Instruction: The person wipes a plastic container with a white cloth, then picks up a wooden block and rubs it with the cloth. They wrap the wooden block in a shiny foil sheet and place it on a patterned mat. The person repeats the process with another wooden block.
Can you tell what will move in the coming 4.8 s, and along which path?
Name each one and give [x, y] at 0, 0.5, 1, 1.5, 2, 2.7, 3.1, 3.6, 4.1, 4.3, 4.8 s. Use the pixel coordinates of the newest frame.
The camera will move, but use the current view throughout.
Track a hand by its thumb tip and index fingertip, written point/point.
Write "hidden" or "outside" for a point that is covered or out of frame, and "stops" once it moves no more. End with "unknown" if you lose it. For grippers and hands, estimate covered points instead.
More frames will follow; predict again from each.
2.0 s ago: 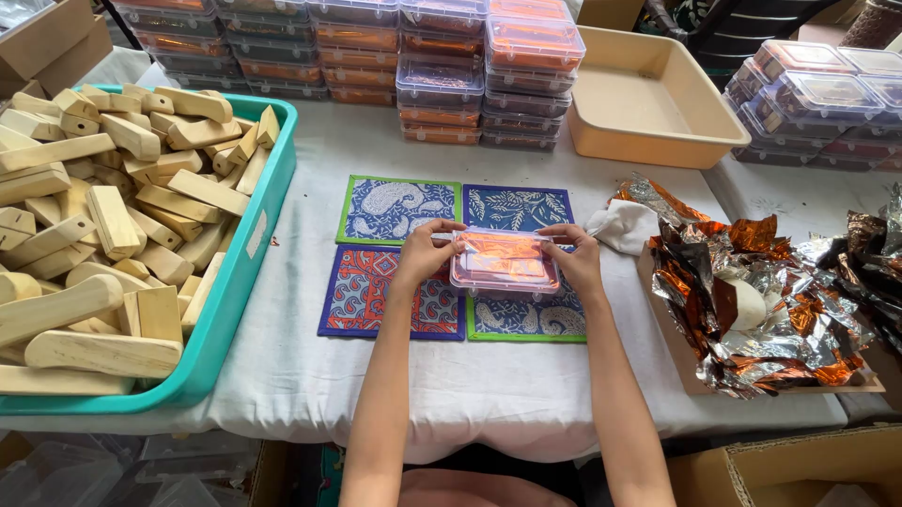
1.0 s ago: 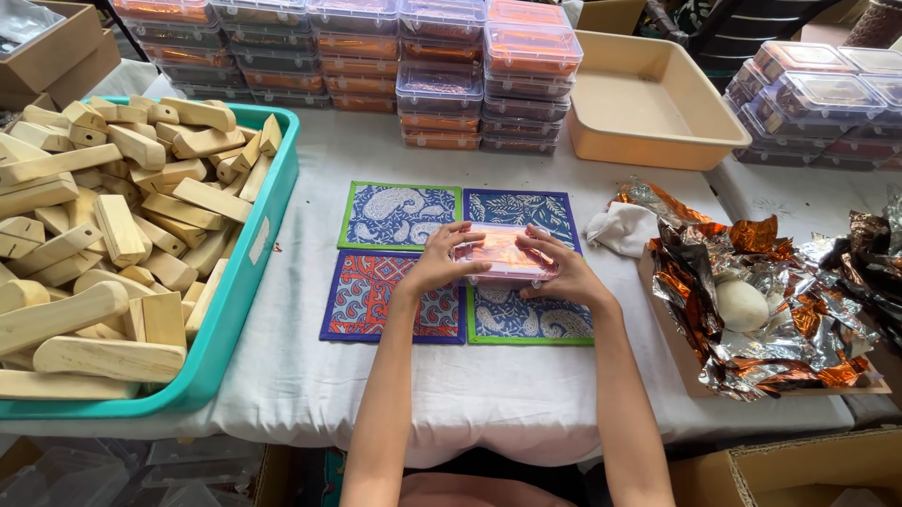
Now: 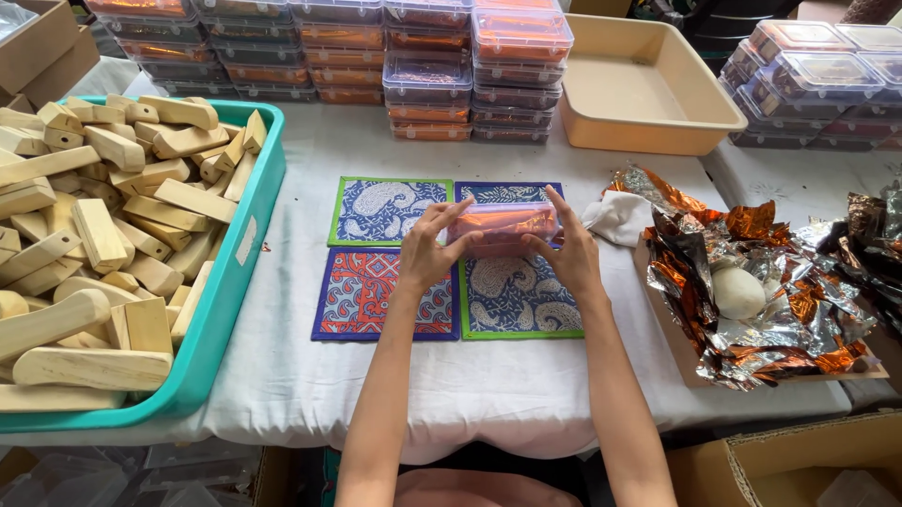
clear plastic container with orange contents: [503, 228] [499, 228] [498, 226] [497, 228] [485, 238] [487, 237] stops
shiny orange foil sheet: [654, 192] [654, 192] [654, 192] [654, 192] [654, 192] [654, 192] [654, 192] [501, 171] [488, 225] [506, 233] [745, 217]
left hand: [482, 237]/[472, 197] [478, 228]/[475, 195] [477, 226]/[476, 201] [480, 241]/[449, 179] [493, 266]/[476, 244] [482, 239]/[476, 238] [481, 231]/[475, 232] [476, 210]/[435, 170] [501, 231]/[492, 207] [505, 234]/[500, 215] [557, 259]/[549, 236]
right hand: [521, 239]/[552, 186] [523, 232]/[535, 194] [522, 230]/[535, 195] [522, 233]/[536, 197] [507, 257]/[518, 239] [532, 200]/[555, 180] [569, 203]/[605, 193] [531, 176]/[545, 144] [527, 215]/[525, 187] [520, 235]/[526, 201] [758, 220]/[826, 189]

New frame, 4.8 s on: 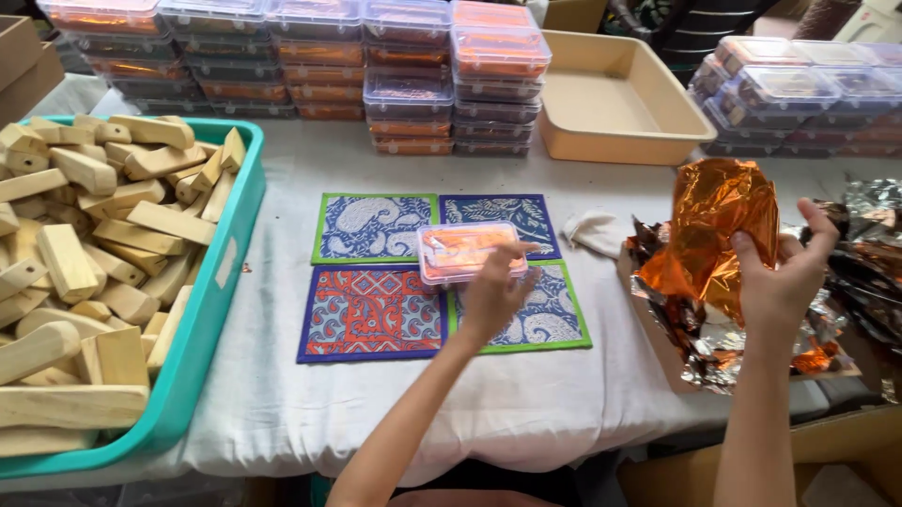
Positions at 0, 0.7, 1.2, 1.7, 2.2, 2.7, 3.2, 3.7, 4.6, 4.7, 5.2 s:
white cloth: [596, 232] [596, 232] [596, 232] [596, 232] [596, 232] [575, 230] [481, 218] [494, 246] [474, 248] [481, 253] [483, 258]
shiny orange foil sheet: [716, 230] [701, 274] [699, 276] [699, 271] [700, 267] stops
round off-white stone: [726, 298] [742, 297] [758, 283] [710, 293] stops
left hand: [541, 273]/[532, 251] [714, 328]/[684, 306] [717, 348]/[683, 307] [700, 353]/[674, 320] [465, 251]/[450, 211] [440, 244]/[423, 213] [463, 245]/[454, 220] [499, 293]/[477, 252] [466, 251]/[437, 213] [469, 253]/[433, 210] [470, 252]/[447, 215]
right hand: [728, 232]/[787, 202] [731, 313]/[727, 277] [740, 291]/[780, 251] [692, 302]/[727, 266] [641, 215]/[667, 161] [570, 229]/[562, 227] [500, 212]/[499, 188] [507, 230]/[527, 204] [488, 249]/[485, 237] [493, 244]/[488, 234] [507, 234]/[495, 226]

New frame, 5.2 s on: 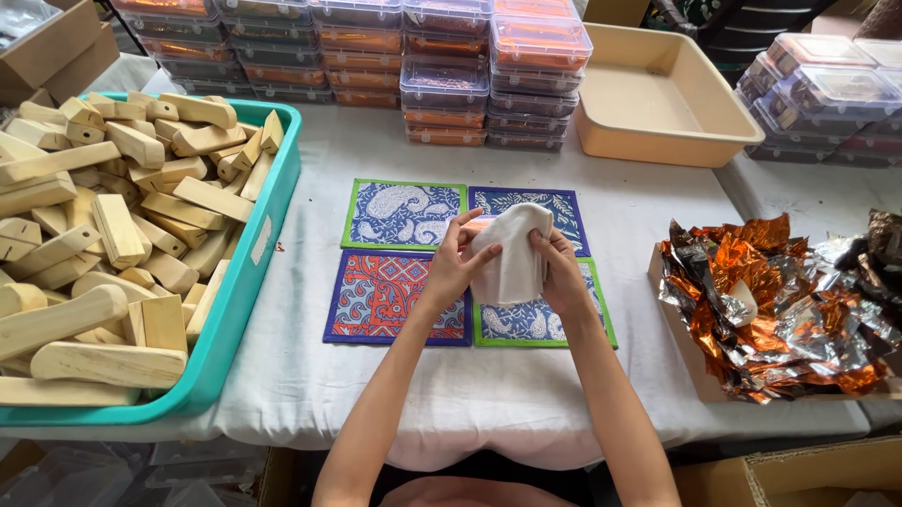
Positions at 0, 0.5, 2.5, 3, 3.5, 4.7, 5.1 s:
clear plastic container with orange contents: [479, 237] hidden hidden hidden hidden [519, 234] [501, 235]
white cloth: [510, 253] [504, 257] [506, 245] [505, 248] [502, 249] [491, 248] [523, 219]
left hand: [498, 246]/[478, 209] [476, 251]/[451, 224] unknown
right hand: [537, 231]/[525, 222] [532, 246]/[532, 236] [543, 229]/[543, 225] [541, 232]/[542, 229] [539, 234]/[539, 228] [471, 250]/[468, 221] [534, 221]/[552, 199]

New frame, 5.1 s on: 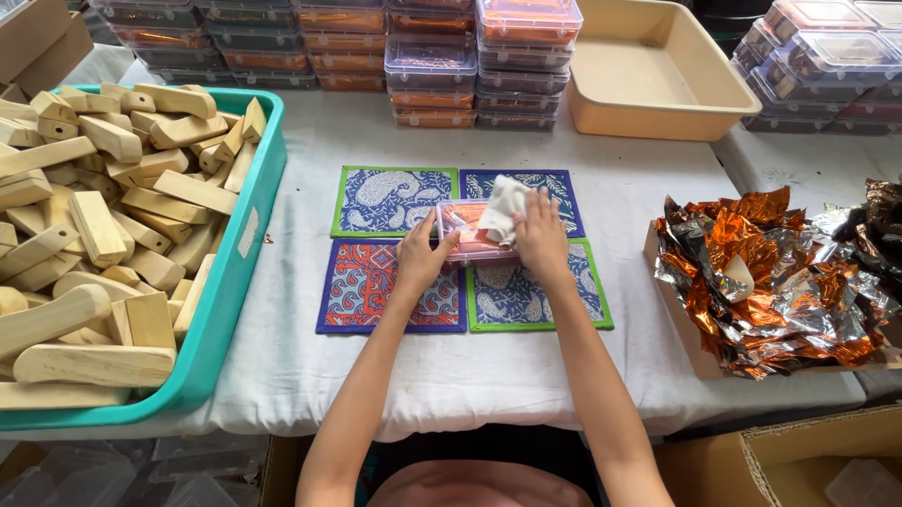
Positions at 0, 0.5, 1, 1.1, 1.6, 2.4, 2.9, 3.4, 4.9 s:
clear plastic container with orange contents: [482, 231] [490, 227] [485, 229] [482, 227] [484, 227] [497, 227] [490, 216] [500, 223] [495, 191]
white cloth: [506, 210] [520, 199] [501, 206] [501, 219] [501, 226] [531, 204] [500, 225] [540, 198] [521, 196]
left hand: [458, 233]/[429, 209] [463, 234]/[437, 193] [452, 227]/[437, 200] [445, 223]/[434, 201] [457, 230]/[437, 203] [474, 264]/[435, 189] [471, 252]/[434, 195] [477, 263]/[443, 189] [461, 226]/[457, 208]
right hand: [517, 212]/[535, 188] [531, 195]/[533, 188] [514, 206]/[527, 179] [484, 221]/[496, 185] [476, 226]/[507, 192] [551, 194]/[542, 189] [491, 220]/[503, 182] [552, 190]/[564, 174] [527, 196]/[522, 186]

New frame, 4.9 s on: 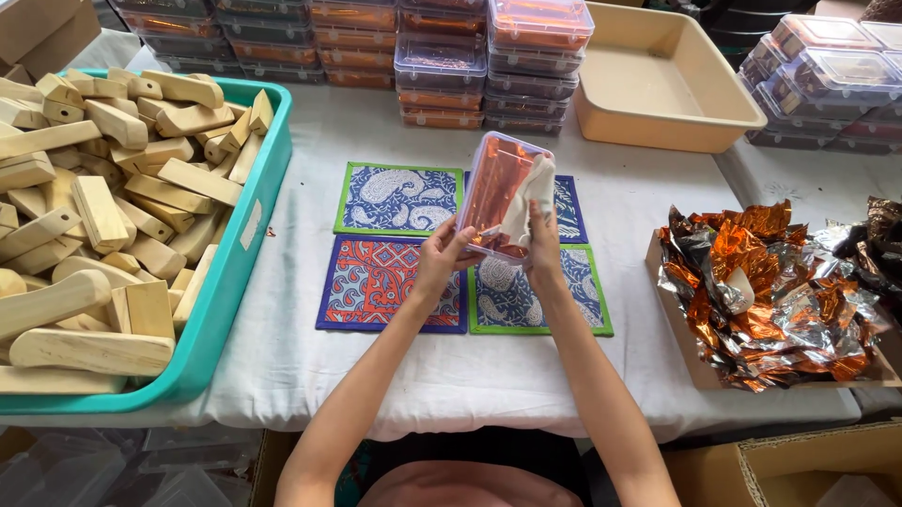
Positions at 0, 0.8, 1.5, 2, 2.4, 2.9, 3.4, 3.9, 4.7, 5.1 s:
clear plastic container with orange contents: [505, 196] [492, 233] [479, 224] [488, 227] [478, 207] [490, 208] [459, 217] [469, 266] [472, 199] [463, 195]
white cloth: [530, 201] [528, 214] [480, 235] [523, 204] [536, 203] [552, 194] [537, 211] [508, 237] stops
left hand: [470, 229]/[466, 211] [433, 214]/[452, 225] [427, 216]/[447, 229] [430, 212]/[444, 224] [415, 209]/[438, 210] [443, 216]/[448, 215] [392, 214]/[408, 231] [413, 207]/[440, 213] [420, 214]/[421, 218] [405, 206]/[418, 217]
right hand: [536, 202]/[531, 192] [535, 204]/[534, 212] [476, 242]/[470, 213] [532, 206]/[520, 204] [546, 200]/[519, 197] [549, 198]/[534, 205] [528, 213]/[555, 196] [499, 232]/[509, 186] [467, 249]/[478, 208] [472, 233]/[464, 206]

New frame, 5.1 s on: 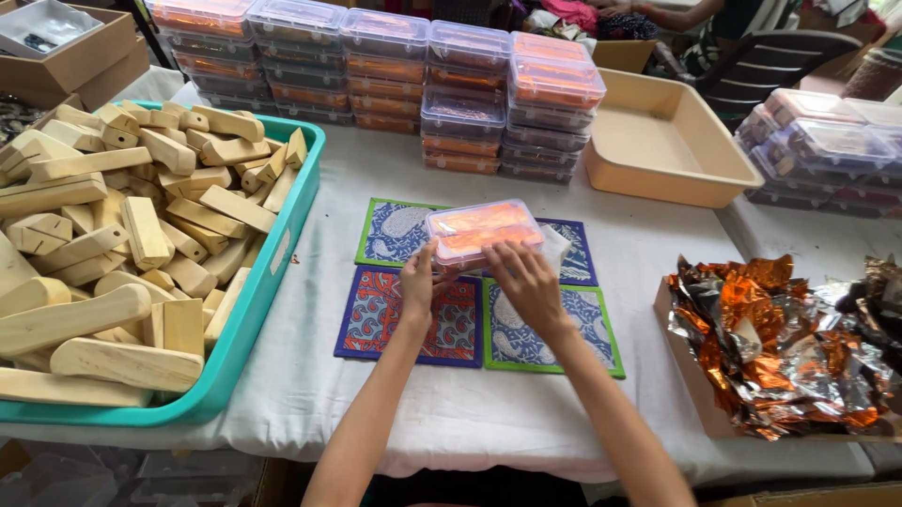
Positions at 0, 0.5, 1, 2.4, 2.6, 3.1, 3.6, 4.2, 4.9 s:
clear plastic container with orange contents: [483, 232] [465, 151] [452, 99] [459, 82] stops
white cloth: [554, 248] [554, 248] [554, 248] [554, 248] [554, 248] [554, 248] [529, 261] [524, 282] [514, 281]
left hand: [432, 240]/[441, 251] [498, 298]/[501, 281] [512, 303]/[512, 267] [510, 303]/[510, 272] [510, 300]/[511, 268] [507, 307]/[505, 274] [495, 297]/[492, 266] [508, 320]/[513, 281] [497, 281]/[506, 273]
right hand: [495, 268]/[489, 242] [465, 181]/[465, 154] [454, 111]/[449, 94] [453, 97]/[454, 67] [459, 122]/[458, 92] [512, 193]/[510, 170] [543, 252]/[552, 223] [535, 262]/[534, 244] [502, 284]/[518, 233]

